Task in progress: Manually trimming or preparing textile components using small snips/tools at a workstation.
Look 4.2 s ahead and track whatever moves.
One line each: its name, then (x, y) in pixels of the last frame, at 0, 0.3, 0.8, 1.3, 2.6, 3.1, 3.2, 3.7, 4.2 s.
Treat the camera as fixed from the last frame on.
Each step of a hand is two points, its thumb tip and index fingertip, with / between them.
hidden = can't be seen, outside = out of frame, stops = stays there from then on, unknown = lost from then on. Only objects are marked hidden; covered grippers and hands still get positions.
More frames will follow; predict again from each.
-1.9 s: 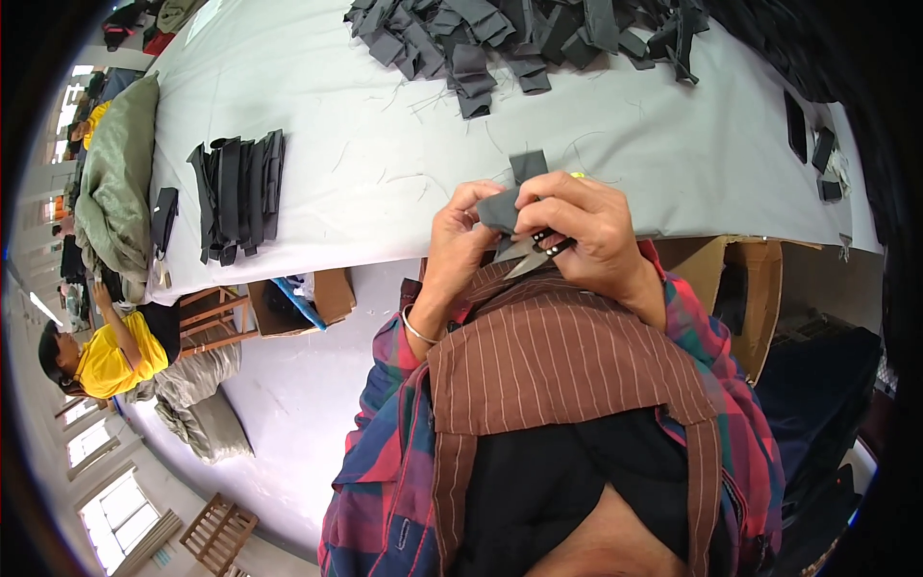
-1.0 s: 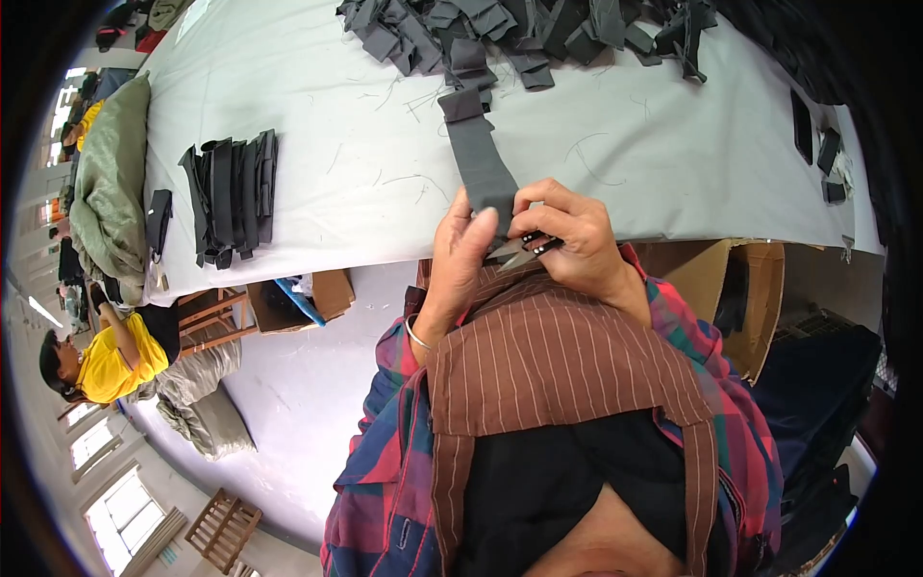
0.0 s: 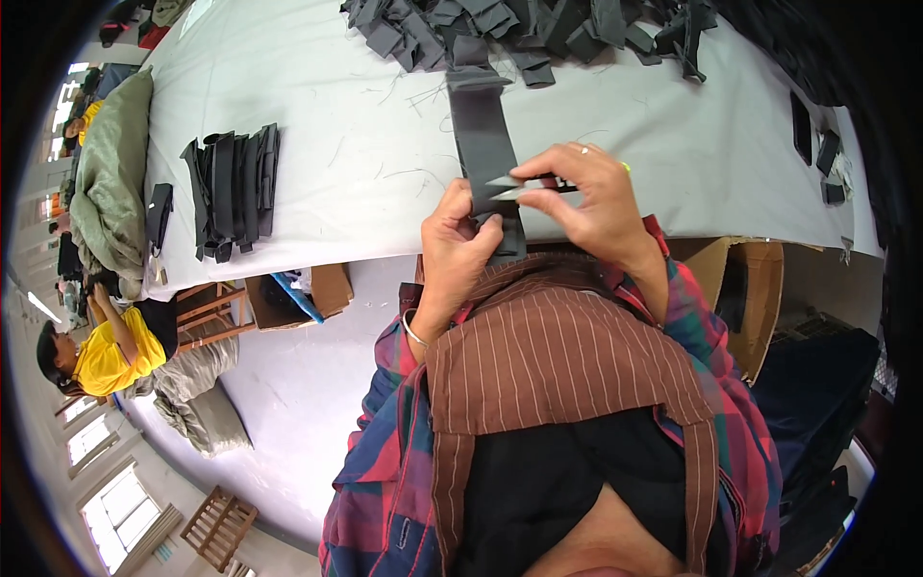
black thread snips with green ribbon: (531, 186) (512, 200) (532, 179) (508, 215) (539, 181) (510, 237) (512, 237) (548, 207) (567, 190)
dark gray fabric strip: (486, 159) (491, 164) (451, 162) (494, 165) (507, 207) (500, 189) (502, 190) (505, 197) (488, 185)
left hand: (497, 218)/(506, 194) (498, 225)/(501, 213) (474, 197)/(434, 163) (505, 233)/(492, 184) (465, 193)/(496, 215) (482, 196)/(494, 221) (487, 193)/(499, 220) (507, 204)/(502, 219) (483, 197)/(473, 197)
right hand: (526, 197)/(526, 177) (509, 206)/(513, 189) (517, 198)/(512, 165) (499, 225)/(497, 216) (517, 186)/(520, 185) (511, 237)/(502, 217) (512, 237)/(506, 218) (528, 213)/(540, 218) (546, 185)/(561, 180)

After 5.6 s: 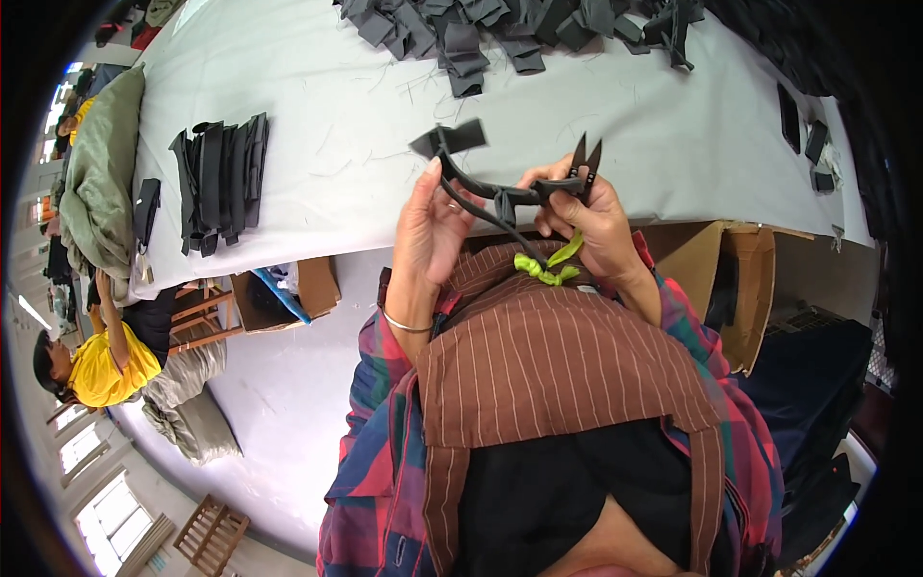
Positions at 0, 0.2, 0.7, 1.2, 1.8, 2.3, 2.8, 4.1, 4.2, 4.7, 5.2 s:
black thread snips with green ribbon: (583, 170) (566, 187) (551, 185) (540, 183) (538, 189) (552, 166) (556, 194) (560, 190) (555, 192) hidden hidden
dark gray fabric strip: (483, 192) (471, 206) (466, 182) (491, 159) (511, 161) (516, 146) (523, 147) (525, 149) (524, 150) (526, 153) (518, 155)
left hand: (427, 165)/(453, 167) (420, 170)/(431, 170) (423, 165)/(426, 160) (475, 166)/(459, 144) (496, 164)/(483, 156) (497, 159)/(497, 151) (510, 165)/(507, 150) (510, 170)/(506, 151) stops
right hand: (553, 192)/(556, 185) (537, 204)/(537, 195) (538, 198)/(522, 189) (524, 191)/(527, 189) (526, 189)/(535, 194) (540, 174)/(543, 161) (560, 201)/(560, 185) (564, 196)/(563, 188) (561, 197)/(562, 190) (543, 206)/(547, 196) (547, 206)/(550, 198)

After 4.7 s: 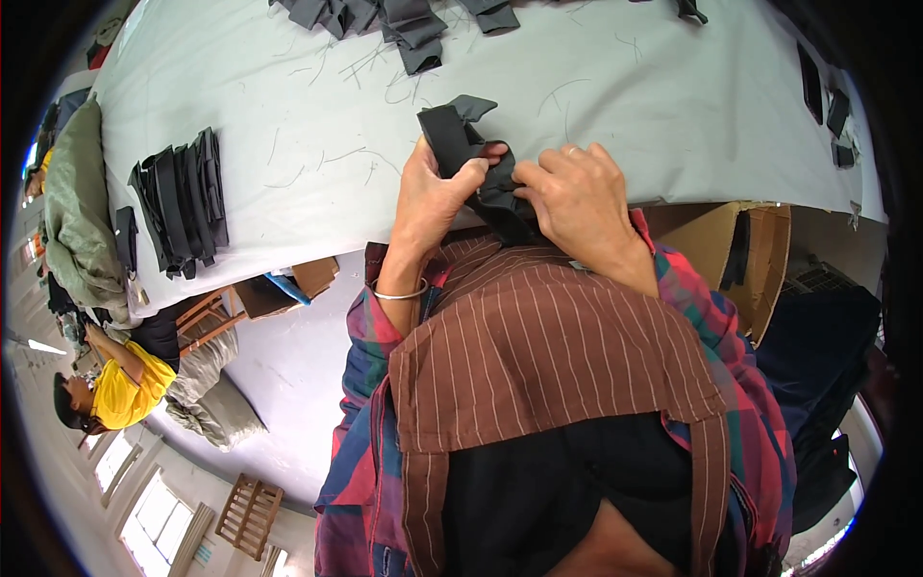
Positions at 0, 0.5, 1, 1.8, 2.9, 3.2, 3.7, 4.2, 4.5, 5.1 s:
black thread snips with green ribbon: hidden hidden hidden hidden (618, 90) (605, 96) (605, 107) (592, 103) (585, 109) (579, 113)
dark gray fabric strip: (482, 169) (475, 170) (478, 166) (478, 180) (306, 245) (101, 245) (153, 207) (148, 221) stops
left hand: (482, 161)/(478, 133) (480, 161)/(478, 132) (481, 160)/(478, 132) (483, 161)/(478, 134) (312, 217)/(287, 184) (123, 217)/(96, 225) (172, 218)/(155, 200) (305, 52)/(314, 38) outside outside
right hand: (525, 190)/(529, 180) (529, 191)/(533, 183) (531, 191)/(532, 184) (530, 194)/(531, 186) (605, 91)/(607, 72) (599, 98)/(600, 79) (600, 109)/(596, 89) (596, 108)/(593, 89) (593, 119)/(584, 97) (589, 120)/(582, 102)

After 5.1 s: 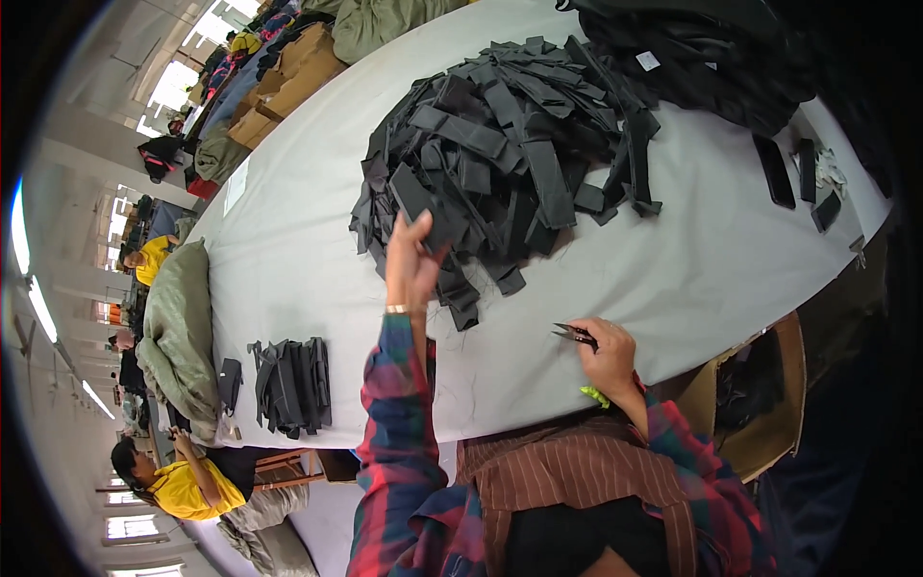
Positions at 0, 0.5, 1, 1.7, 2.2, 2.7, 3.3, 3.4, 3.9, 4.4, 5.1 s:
black thread snips with green ribbon: (577, 336) (577, 315) (494, 251) (437, 200) (433, 211) (420, 229) (459, 246) (456, 264) (490, 283) (524, 301) (554, 358)
dark gray fabric strip: (418, 206) (440, 276) (427, 273) (416, 284) (390, 300) (381, 302) (414, 331) (417, 340) (476, 359) (478, 352) (515, 393)
left hand: (429, 217)/(415, 203) (465, 303)/(453, 271) (457, 301)/(448, 268) (453, 326)/(446, 300) (417, 334)/(419, 303) (415, 335)/(412, 315) (451, 376)/(450, 335) (456, 380)/(457, 334) (495, 404)/(504, 346) (490, 397)/(495, 356) (504, 396)/(526, 401)
right hand: (586, 338)/(578, 327) (567, 327)/(567, 306) (502, 253)/(491, 238) (447, 206)/(440, 194) (443, 213)/(435, 203) (433, 228)/(422, 218) (456, 254)/(450, 236) (456, 274)/(449, 256) (494, 297)/(493, 287) (507, 305)/(504, 282) (552, 362)/(552, 345)

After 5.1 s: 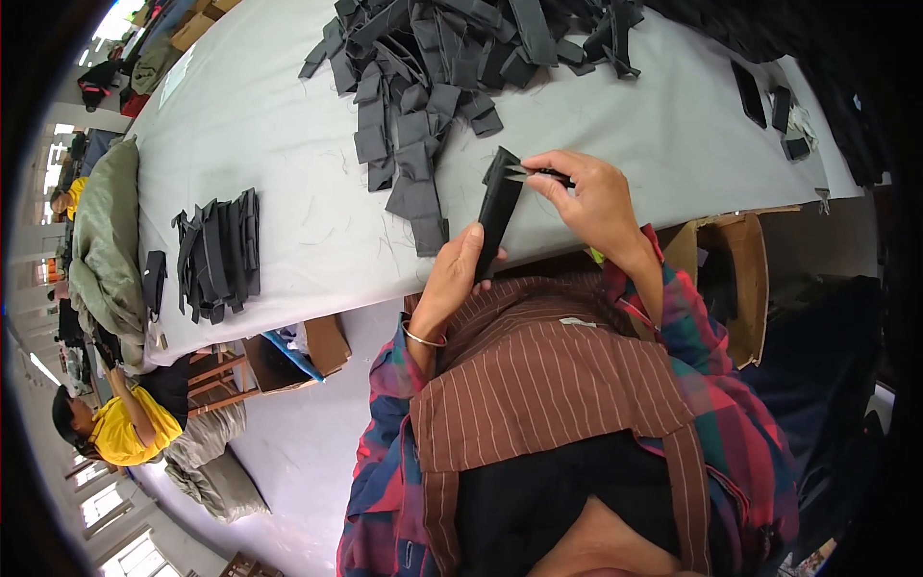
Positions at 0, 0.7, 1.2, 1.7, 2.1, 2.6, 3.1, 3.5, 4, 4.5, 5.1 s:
black thread snips with green ribbon: (539, 175) (536, 208) (525, 223) (525, 204) (478, 276) (482, 274) (517, 195) (490, 196) (474, 206) (450, 181) (448, 183)
dark gray fabric strip: (495, 211) (494, 257) (486, 260) (479, 265) (459, 252) (463, 256) (471, 272) (398, 219) (379, 219) (380, 199) (390, 190)
left hand: (476, 224)/(497, 240) (472, 256)/(501, 247) (462, 260)/(496, 260) (450, 266)/(490, 267) (413, 257)/(468, 251) (409, 259)/(470, 254) (459, 314)/(462, 267) (413, 245)/(412, 201) (429, 253)/(402, 192) (403, 223)/(403, 188) (412, 219)/(414, 184)
right hand: (538, 177)/(536, 162) (526, 216)/(528, 205) (522, 234)/(522, 219) (510, 213)/(512, 206) (479, 282)/(480, 268) (486, 273)/(482, 258) (491, 205)/(496, 175) (466, 214)/(472, 212) (453, 221)/(456, 229) (444, 194)/(441, 173) (445, 194)/(439, 177)

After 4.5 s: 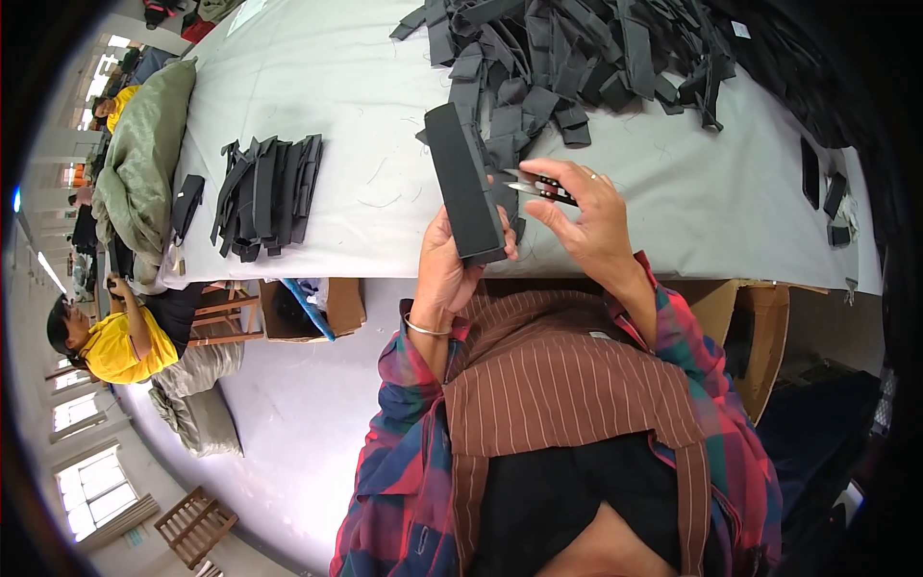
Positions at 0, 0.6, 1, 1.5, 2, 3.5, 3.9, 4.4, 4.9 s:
black thread snips with green ribbon: (539, 186) (537, 187) (566, 184) (514, 220) (537, 174) (545, 225) (547, 224) (531, 226) (512, 241)
dark gray fabric strip: (464, 183) (477, 178) (481, 179) (480, 182) (497, 189) (465, 200) stops
left hand: (484, 214)/(487, 178) (495, 213)/(500, 178) (498, 215)/(506, 181) (485, 197)/(499, 181) (461, 199)/(465, 176) (458, 200)/(454, 181) (458, 201)/(452, 182) (464, 204)/(456, 180) (467, 199)/(464, 180)
right hand: (531, 197)/(532, 176) (531, 197)/(530, 179) (541, 191)/(541, 179) (509, 220)/(508, 201) (516, 182)/(523, 175) (534, 231)/(537, 217) (530, 227)/(534, 222) (520, 234)/(525, 223) (503, 252)/(511, 234)

